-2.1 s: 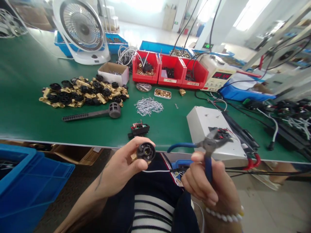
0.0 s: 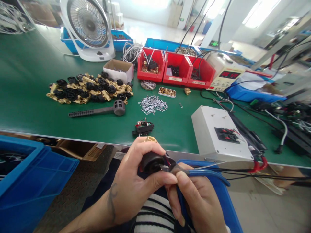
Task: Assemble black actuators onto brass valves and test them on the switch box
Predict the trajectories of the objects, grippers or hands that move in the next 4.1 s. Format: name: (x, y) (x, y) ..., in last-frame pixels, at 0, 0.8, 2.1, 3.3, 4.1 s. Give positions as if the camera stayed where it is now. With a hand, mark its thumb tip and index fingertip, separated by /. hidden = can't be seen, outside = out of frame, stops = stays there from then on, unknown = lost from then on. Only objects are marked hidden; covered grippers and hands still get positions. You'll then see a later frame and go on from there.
brass valve with black round collar: (153, 159) (145, 159) (149, 152) (148, 156) (150, 150)
blue-handled cutting pliers: (187, 176) (176, 167) (187, 160) (180, 168) (193, 165)
left hand: (173, 174)/(163, 154) (164, 160)/(154, 156) (166, 163)/(158, 141) (165, 167)/(157, 139) (152, 153)/(161, 138)
right hand: (177, 169)/(166, 190) (165, 158)/(158, 184) (182, 155)/(169, 174) (169, 160)/(163, 187) (164, 156)/(160, 156)

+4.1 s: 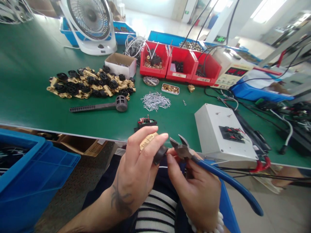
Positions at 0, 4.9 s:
blue-handled cutting pliers: (199, 164) (178, 131)

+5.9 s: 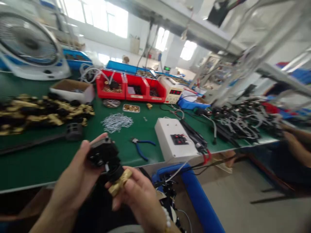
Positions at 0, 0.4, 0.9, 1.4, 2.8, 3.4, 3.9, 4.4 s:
brass valve with black round collar: (118, 179) (115, 186) (118, 174) (128, 184) (114, 161) (117, 176) (118, 181) (118, 173)
black actuator with white cable: (104, 153) (106, 156) (111, 156) (123, 160) (108, 150) (110, 157) stops
small metal retaining clip: hidden hidden hidden hidden (122, 129) (113, 161) (108, 169) (116, 161)
left hand: (89, 139)/(104, 136) (95, 159)/(108, 139) (116, 180)/(104, 140) (131, 191)/(113, 155) (114, 164)/(105, 146) (118, 178)/(103, 150) (120, 185)/(107, 152) (119, 176)/(110, 150)
right hand: (126, 184)/(116, 173) (123, 179)/(110, 173) (125, 174)/(119, 164) (152, 155)/(137, 146) (122, 132)/(121, 132) (119, 154)/(115, 157) (121, 157)/(112, 165) (126, 149)/(125, 136)

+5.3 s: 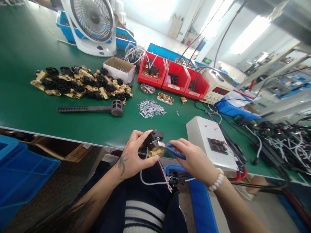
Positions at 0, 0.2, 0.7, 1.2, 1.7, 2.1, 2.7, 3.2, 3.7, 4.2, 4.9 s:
blue-handled cutting pliers: (171, 149) (173, 146) (177, 142) (193, 136) (253, 136) (186, 143) (259, 128) (172, 150) (221, 133) (171, 150) (173, 154)
left hand: (156, 155)/(154, 132) (156, 155)/(154, 132) (156, 156)/(154, 132) (156, 156)/(154, 132) (156, 157)/(156, 133) (156, 157)/(155, 133) (156, 157)/(155, 134) (156, 158)/(156, 134) (157, 157)/(157, 134) (157, 158)/(156, 133) (159, 160)/(155, 146)

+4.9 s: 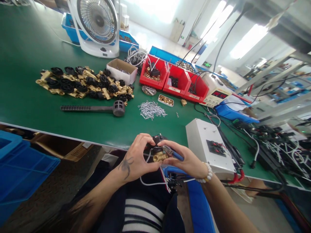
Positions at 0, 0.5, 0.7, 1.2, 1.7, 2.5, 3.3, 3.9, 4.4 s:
blue-handled cutting pliers: (173, 153) (174, 154) (183, 149) (240, 154) (174, 151) (209, 145) (227, 152) (216, 148) (173, 150)
left hand: (159, 160)/(155, 146) (160, 160)/(154, 150) (159, 159)/(154, 147) (160, 158)/(157, 137) stops
right hand: (162, 160)/(157, 146) (163, 161)/(159, 149) (174, 148)/(172, 141) (199, 144)/(198, 140) (187, 147)/(181, 146) (199, 144)/(196, 141) (197, 144)/(195, 139) (199, 144)/(196, 139) (190, 147)/(183, 145)

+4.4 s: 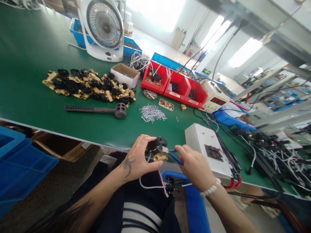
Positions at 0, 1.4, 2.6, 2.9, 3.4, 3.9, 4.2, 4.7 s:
blue-handled cutting pliers: (173, 154) (171, 155) (192, 149) (183, 150) (173, 142) stops
left hand: (160, 161)/(157, 141) (160, 161)/(157, 141) (160, 161)/(157, 141) (160, 162)/(158, 142) (157, 154)/(157, 155) (163, 161)/(158, 156) (164, 162)/(159, 156) (162, 162)/(154, 154)
right hand: (189, 151)/(182, 149) (185, 152)/(179, 150) (188, 149)/(182, 146) (176, 150)/(173, 143) (162, 151)/(162, 143) (162, 148)/(162, 143) (159, 150)/(161, 143) (169, 147)/(170, 140)

